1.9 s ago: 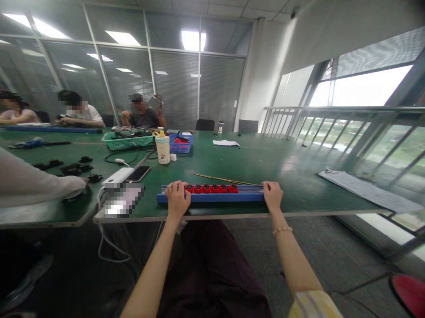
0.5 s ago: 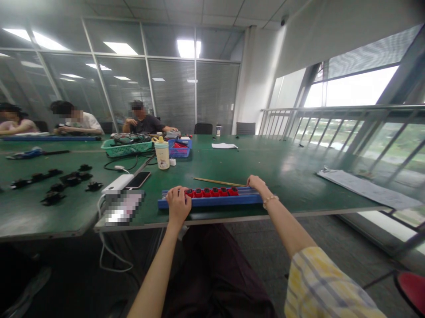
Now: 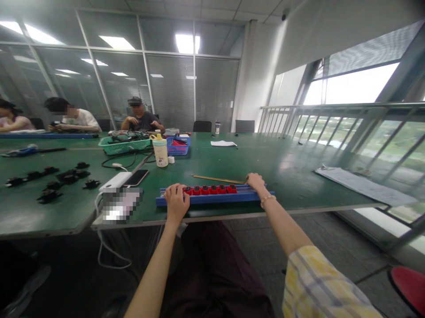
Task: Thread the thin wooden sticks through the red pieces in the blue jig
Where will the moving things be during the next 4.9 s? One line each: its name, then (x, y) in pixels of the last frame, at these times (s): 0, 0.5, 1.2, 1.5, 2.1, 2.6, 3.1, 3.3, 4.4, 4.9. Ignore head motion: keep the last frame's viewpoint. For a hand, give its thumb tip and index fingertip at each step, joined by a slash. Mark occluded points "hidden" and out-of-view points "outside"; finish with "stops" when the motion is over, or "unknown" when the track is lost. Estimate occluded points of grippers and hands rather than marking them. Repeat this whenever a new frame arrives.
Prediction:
thin wooden stick: (222, 180) (222, 180) (222, 180) (222, 178) (222, 178) (222, 178) (226, 171) (226, 164) (217, 187) (218, 188)
thin wooden stick: (222, 179) (222, 179) (222, 179) (222, 177) (222, 177) (222, 177) (226, 170) (226, 161) (218, 183) (218, 184)

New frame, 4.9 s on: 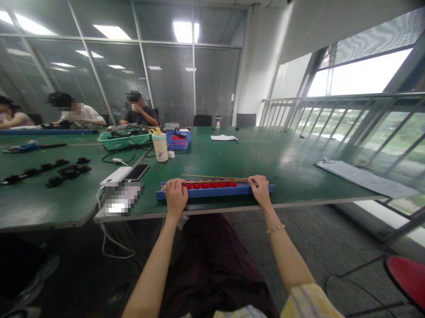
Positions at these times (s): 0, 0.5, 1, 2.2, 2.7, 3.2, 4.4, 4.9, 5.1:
thin wooden stick: (216, 181) (217, 181) (217, 179) (221, 170) (217, 179) stops
thin wooden stick: (217, 178) (217, 177) (218, 175) (223, 167) (219, 173) (218, 174) (216, 179) stops

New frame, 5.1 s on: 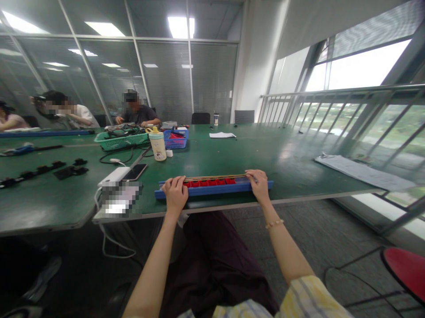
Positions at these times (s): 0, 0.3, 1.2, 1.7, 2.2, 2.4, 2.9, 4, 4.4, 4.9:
thin wooden stick: (214, 177) (214, 177) (215, 176) (214, 176) (217, 167) (215, 173) (217, 171) (215, 175) stops

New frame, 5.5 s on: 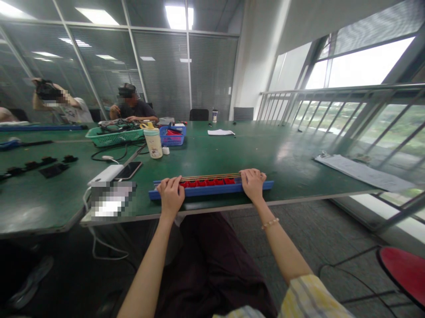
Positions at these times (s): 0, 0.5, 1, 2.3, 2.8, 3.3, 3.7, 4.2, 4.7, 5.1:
right hand: (243, 173)/(240, 173) (256, 172)/(252, 173) (252, 173)/(249, 173) (256, 173)/(254, 172) (255, 171)/(253, 172) (255, 172)/(253, 172) (254, 172)/(253, 172) stops

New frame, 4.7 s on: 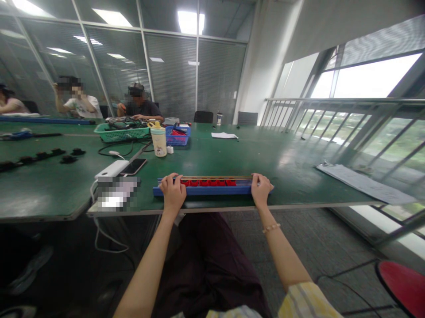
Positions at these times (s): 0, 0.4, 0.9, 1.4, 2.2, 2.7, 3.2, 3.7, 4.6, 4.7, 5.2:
thin wooden stick: (218, 176) (218, 175) (218, 175) (220, 176) (222, 175) (227, 174) (230, 175) (232, 170) (223, 173) stops
right hand: (257, 175)/(251, 176) (257, 176)/(252, 176) (259, 176)/(255, 174) (263, 177)/(259, 173) (262, 176)/(259, 173) (263, 176)/(260, 177) (260, 176)/(258, 178) (263, 166)/(260, 169) (249, 174)/(251, 176) (248, 174)/(251, 177) (255, 177)/(249, 179)

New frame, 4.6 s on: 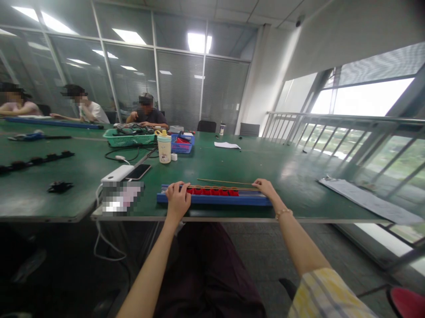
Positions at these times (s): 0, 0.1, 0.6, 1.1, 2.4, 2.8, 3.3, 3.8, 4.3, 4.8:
right hand: (252, 184)/(254, 187) (252, 185)/(254, 187) (258, 188)/(252, 189) (258, 188)/(251, 189) (254, 182)/(256, 190) (253, 184)/(259, 192) (255, 182)/(259, 190) (261, 178)/(262, 186) stops

